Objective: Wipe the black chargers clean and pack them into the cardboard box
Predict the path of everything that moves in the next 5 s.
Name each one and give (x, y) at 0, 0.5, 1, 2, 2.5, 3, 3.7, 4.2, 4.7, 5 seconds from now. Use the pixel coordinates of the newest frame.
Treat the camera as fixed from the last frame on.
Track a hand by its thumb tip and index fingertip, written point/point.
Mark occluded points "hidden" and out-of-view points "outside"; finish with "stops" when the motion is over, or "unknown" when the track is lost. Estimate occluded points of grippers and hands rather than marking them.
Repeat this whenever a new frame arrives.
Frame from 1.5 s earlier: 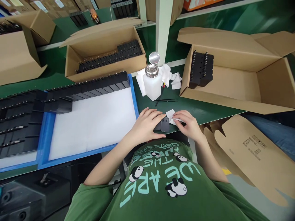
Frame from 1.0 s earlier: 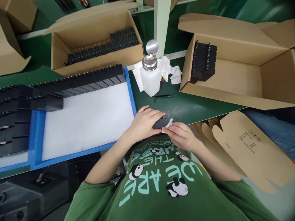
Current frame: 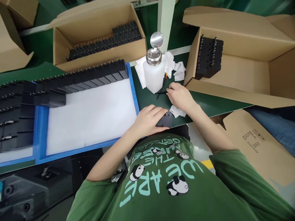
black tweezers: (165, 93) (196, 121) (190, 132) stops
right hand: (169, 94)/(166, 94) (191, 126)/(190, 121) (184, 137)/(186, 129) (184, 139)/(188, 132) (183, 135)/(187, 131) stops

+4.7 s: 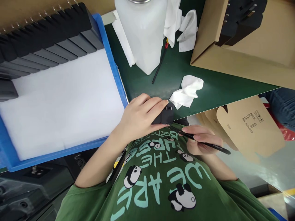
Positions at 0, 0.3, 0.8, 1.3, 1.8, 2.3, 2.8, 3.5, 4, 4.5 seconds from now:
black tweezers: (201, 141) (201, 140) (200, 140) (202, 139) (233, 128) (228, 129) (206, 143) (203, 143) stops
left hand: (168, 126)/(166, 103) (170, 126)/(166, 103) (168, 125)/(166, 103) (169, 126)/(166, 103) (164, 125)/(164, 129) (161, 127)/(164, 129) (160, 127)/(163, 128) (159, 127)/(161, 128) stops
right hand: (189, 138)/(195, 140) (190, 138)/(195, 138) (190, 137)/(195, 138) (191, 137)/(196, 137) (225, 128)/(229, 126) (217, 130)/(222, 129) (191, 141)/(198, 142) (189, 138)/(193, 144) stops

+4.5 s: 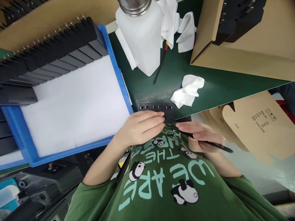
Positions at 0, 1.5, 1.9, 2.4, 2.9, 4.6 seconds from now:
black tweezers: (202, 140) (220, 133) (227, 120) (207, 121) (197, 118) (199, 118)
right hand: (189, 136)/(193, 139) (205, 131)/(222, 130) (213, 120)/(226, 117) (185, 124)/(199, 118) (183, 121)/(185, 120) (189, 120)/(190, 120)

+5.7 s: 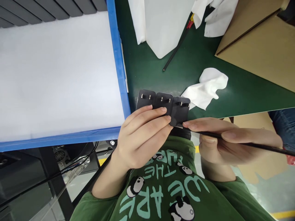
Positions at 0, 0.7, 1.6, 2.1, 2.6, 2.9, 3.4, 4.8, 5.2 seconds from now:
black tweezers: hidden (236, 144) (234, 145) (232, 145) (234, 141) (243, 141) (237, 148) (233, 144) (259, 135)
left hand: (165, 127)/(169, 131) (166, 128)/(169, 131) (165, 127)/(169, 130) (165, 127)/(170, 130) (166, 127)/(169, 130) (168, 130)/(173, 131) (169, 133)/(172, 135) (169, 133)/(171, 135) (168, 129)/(178, 132)

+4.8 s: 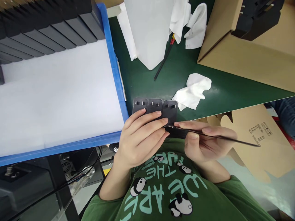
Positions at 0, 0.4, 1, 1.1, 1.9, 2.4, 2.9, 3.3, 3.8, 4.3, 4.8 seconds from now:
black tweezers: (213, 136) (232, 125) (215, 136) (215, 136) (216, 135) (215, 135) (215, 134) (214, 134) (214, 135) (228, 125) (227, 124)
left hand: (164, 132)/(164, 133) (163, 129)/(170, 130) (159, 131)/(163, 132) (159, 130)/(163, 132) (160, 130)/(163, 133) (160, 130)/(163, 133) (161, 130)/(163, 132) (161, 129)/(163, 132) (161, 129)/(163, 133) (161, 128)/(165, 133) (161, 129)/(165, 132)
right hand: (186, 133)/(209, 132) (212, 123)/(229, 121) (184, 133)/(207, 130) (185, 133)/(207, 130) (185, 132)/(208, 131) (185, 131)/(208, 129) (184, 131)/(208, 130) (185, 131)/(208, 129) (185, 130)/(209, 129) (211, 125)/(226, 123) (206, 125)/(224, 121)

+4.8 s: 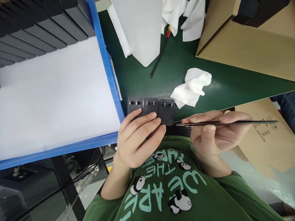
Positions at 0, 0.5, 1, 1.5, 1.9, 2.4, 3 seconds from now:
black tweezers: (227, 123) (228, 125) (222, 134) (218, 131) stops
right hand: (204, 124)/(224, 120) (204, 126)/(224, 123) (184, 128)/(192, 130) (186, 129)/(191, 131) stops

